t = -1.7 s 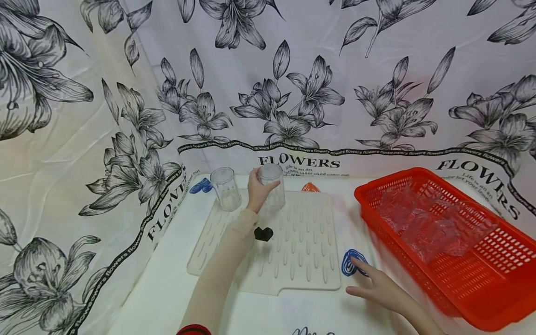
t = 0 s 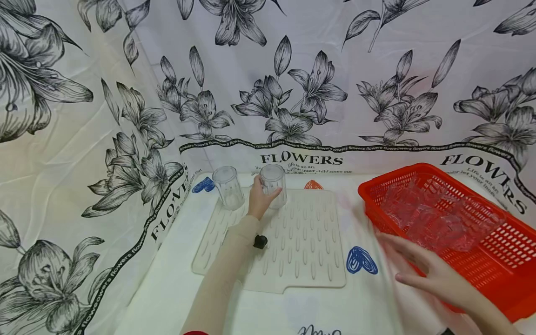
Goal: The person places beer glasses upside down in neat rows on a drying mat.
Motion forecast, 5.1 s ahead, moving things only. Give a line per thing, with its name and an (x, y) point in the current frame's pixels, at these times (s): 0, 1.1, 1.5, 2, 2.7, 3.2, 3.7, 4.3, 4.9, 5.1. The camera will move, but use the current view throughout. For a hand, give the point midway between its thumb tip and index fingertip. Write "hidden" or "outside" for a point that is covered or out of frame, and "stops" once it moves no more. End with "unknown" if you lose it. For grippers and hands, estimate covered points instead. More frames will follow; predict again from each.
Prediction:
clear beer mug: (472, 229) (472, 229) (472, 229) (472, 229) (472, 233) (483, 214) (486, 195) (466, 185) (430, 213) (414, 224)
right hand: (381, 254) (492, 187) (475, 192) (474, 201) (478, 204) (494, 185) (504, 166) (480, 158) (437, 192) (417, 204)

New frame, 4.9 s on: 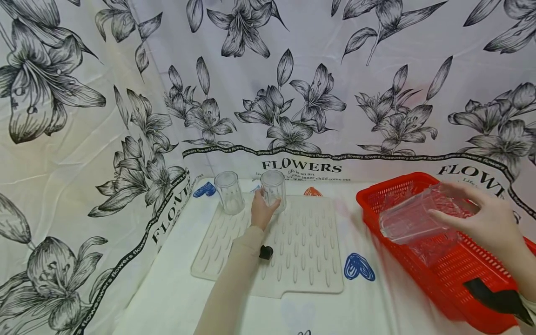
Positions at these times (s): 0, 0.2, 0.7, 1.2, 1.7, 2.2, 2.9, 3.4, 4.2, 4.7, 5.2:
clear beer mug: (421, 216) (406, 225) (375, 251) (359, 249) (354, 250) (342, 251) (333, 254) (332, 249) (332, 252) (331, 251) (320, 230)
left hand: (266, 194) (265, 195) (265, 195) (259, 199) (279, 221) (322, 267) (310, 262) (301, 243) (324, 244) (324, 243) (313, 218)
right hand: (431, 198) (412, 210) (377, 233) (364, 230) (360, 230) (353, 231) (356, 237) (355, 249) (328, 271) (327, 272) (337, 266)

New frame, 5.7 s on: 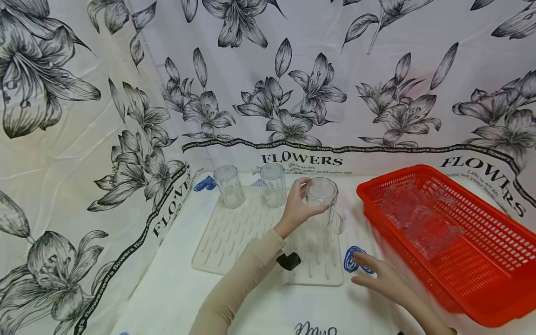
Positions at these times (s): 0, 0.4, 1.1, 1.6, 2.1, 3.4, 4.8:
clear beer mug: (321, 205) (319, 194) (313, 186) stops
left hand: (314, 192) (313, 183) (308, 174) (307, 176) (308, 177) (307, 183) (306, 187)
right hand: (347, 266) (352, 259) (359, 259) (353, 262) (345, 268) (439, 204) (428, 221)

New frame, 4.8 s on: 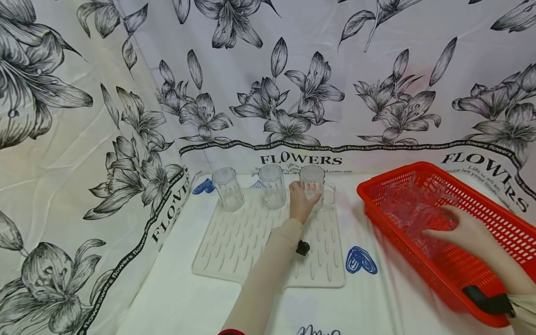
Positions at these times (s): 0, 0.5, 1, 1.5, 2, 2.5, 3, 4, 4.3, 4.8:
clear beer mug: (435, 234) (441, 222) (429, 213) (387, 244) (369, 255) (356, 256) (345, 258) (318, 269) (313, 270) (277, 255)
left hand: (306, 188) (306, 192) (301, 197) (305, 202) (317, 237) (331, 267) (312, 261) (318, 258) (312, 261) (272, 241)
right hand: (430, 220) (445, 205) (442, 197) (397, 227) (380, 240) (377, 237) (369, 251) (314, 290) (311, 292) (326, 287)

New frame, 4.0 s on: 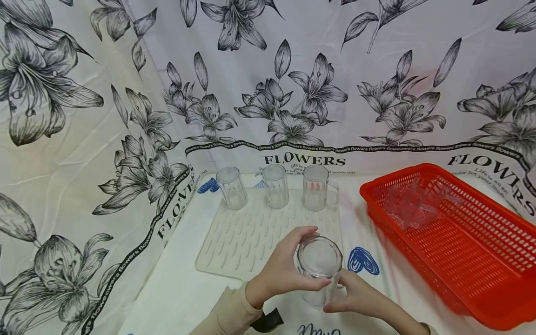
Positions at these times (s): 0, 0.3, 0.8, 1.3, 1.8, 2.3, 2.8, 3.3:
clear beer mug: (318, 267) (313, 268) (277, 252) (237, 239) (217, 237) (213, 236) stops
left hand: (318, 256) (312, 258) (273, 239) (227, 223) (205, 220) (200, 222) stops
right hand: (314, 288) (312, 290) (327, 285) (332, 287) (332, 287) (327, 293) stops

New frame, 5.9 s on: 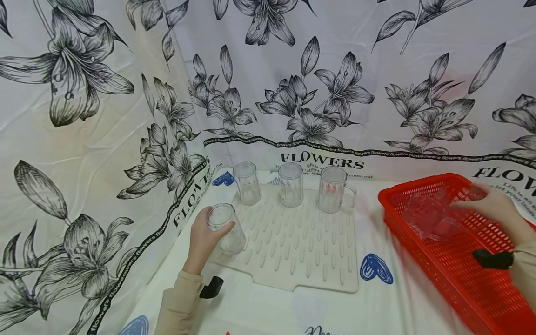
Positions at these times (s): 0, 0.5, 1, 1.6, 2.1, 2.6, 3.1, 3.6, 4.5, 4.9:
clear beer mug: (448, 210) (461, 195) (472, 173) (454, 187) (423, 217) (396, 249) (393, 253) (373, 258) (349, 252) (346, 258)
right hand: (461, 193) (476, 180) (490, 158) (467, 166) (432, 204) (400, 237) (403, 240) (389, 247) (374, 247) (369, 250)

